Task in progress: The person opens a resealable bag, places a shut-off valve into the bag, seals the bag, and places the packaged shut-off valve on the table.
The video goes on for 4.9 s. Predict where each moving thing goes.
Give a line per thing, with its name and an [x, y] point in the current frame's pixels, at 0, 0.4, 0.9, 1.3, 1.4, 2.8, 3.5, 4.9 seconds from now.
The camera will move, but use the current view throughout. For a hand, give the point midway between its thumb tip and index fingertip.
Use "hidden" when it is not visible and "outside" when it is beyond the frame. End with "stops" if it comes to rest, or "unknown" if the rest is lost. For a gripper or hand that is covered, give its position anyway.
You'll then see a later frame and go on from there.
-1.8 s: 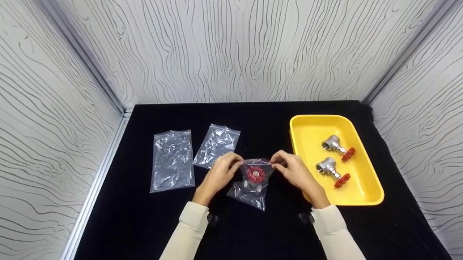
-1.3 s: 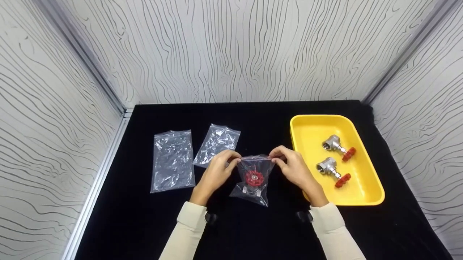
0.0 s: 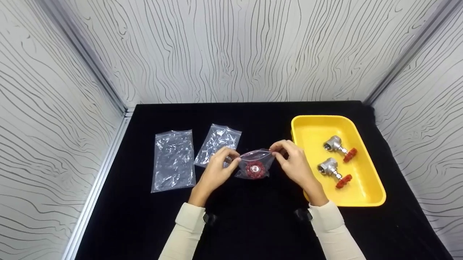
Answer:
right hand: [277, 157] [261, 159] [255, 164] [254, 160] [254, 158] [248, 156] [248, 156] [255, 155]

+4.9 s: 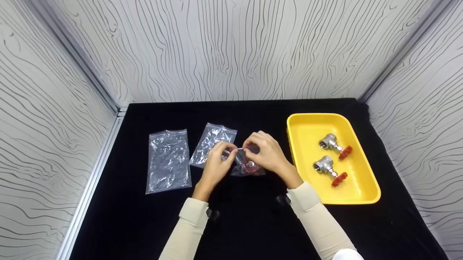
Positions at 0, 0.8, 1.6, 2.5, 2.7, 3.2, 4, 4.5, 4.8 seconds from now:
right hand: [251, 155] [253, 154] [257, 154] [259, 153] [261, 153] [263, 153] [269, 152] [271, 152] [274, 153]

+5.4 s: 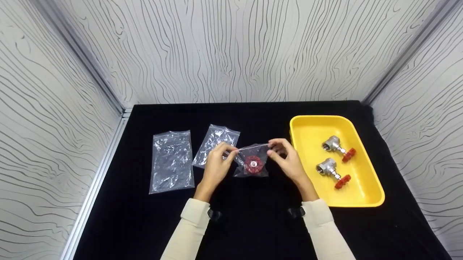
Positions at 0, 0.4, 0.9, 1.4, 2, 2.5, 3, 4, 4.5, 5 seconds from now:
clear zip bag containing a red-handled valve: [252, 162] [252, 162] [253, 162] [253, 162] [253, 165] [252, 159] [250, 155] [266, 154] stops
left hand: [243, 157] [244, 156] [243, 156] [251, 172] [252, 172] [252, 171] [254, 167] [266, 171] stops
right hand: [274, 154] [262, 167] [259, 170] [259, 169] [258, 173] [261, 173] [263, 172] [277, 173] stops

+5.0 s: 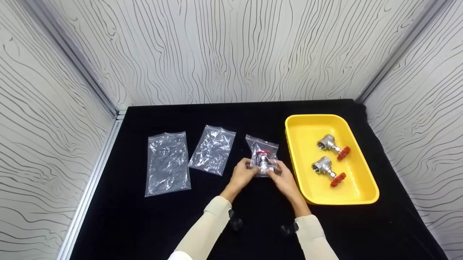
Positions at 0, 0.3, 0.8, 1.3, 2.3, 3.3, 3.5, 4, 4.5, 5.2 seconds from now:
small empty clear zip bag: [213, 150] [213, 150] [213, 150] [213, 150] [214, 150] [216, 152] [217, 155] [218, 154] [221, 153] [227, 155]
left hand: [262, 173] [262, 173] [260, 175] [247, 174] [211, 161] [204, 163] [205, 165] [207, 169] [211, 168] [215, 158]
right hand: [273, 173] [274, 174] [275, 175] [277, 171] [253, 166] [238, 165] [239, 166] [240, 166] [243, 165] [249, 165]

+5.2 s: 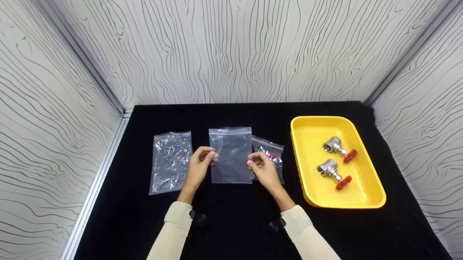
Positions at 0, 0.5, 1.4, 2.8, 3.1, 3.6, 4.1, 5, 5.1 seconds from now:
small empty clear zip bag: [231, 155] [234, 164] [240, 158] [242, 163] [245, 166] [247, 168] [247, 170] [246, 173] [241, 173]
left hand: [220, 158] [225, 160] [231, 158] [251, 162] [253, 166] [252, 169] [255, 172] stops

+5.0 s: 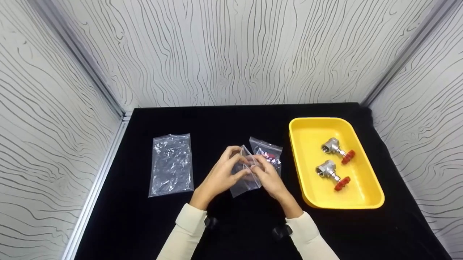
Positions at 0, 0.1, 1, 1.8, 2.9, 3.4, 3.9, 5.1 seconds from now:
small empty clear zip bag: [245, 174] [240, 174] [241, 181] [235, 177] [232, 172] stops
left hand: [254, 174] [253, 174] [248, 184] [246, 182] [241, 179] stops
right hand: [254, 169] [254, 169] [259, 170] [258, 170] [253, 164] [259, 159] [271, 152] [296, 146]

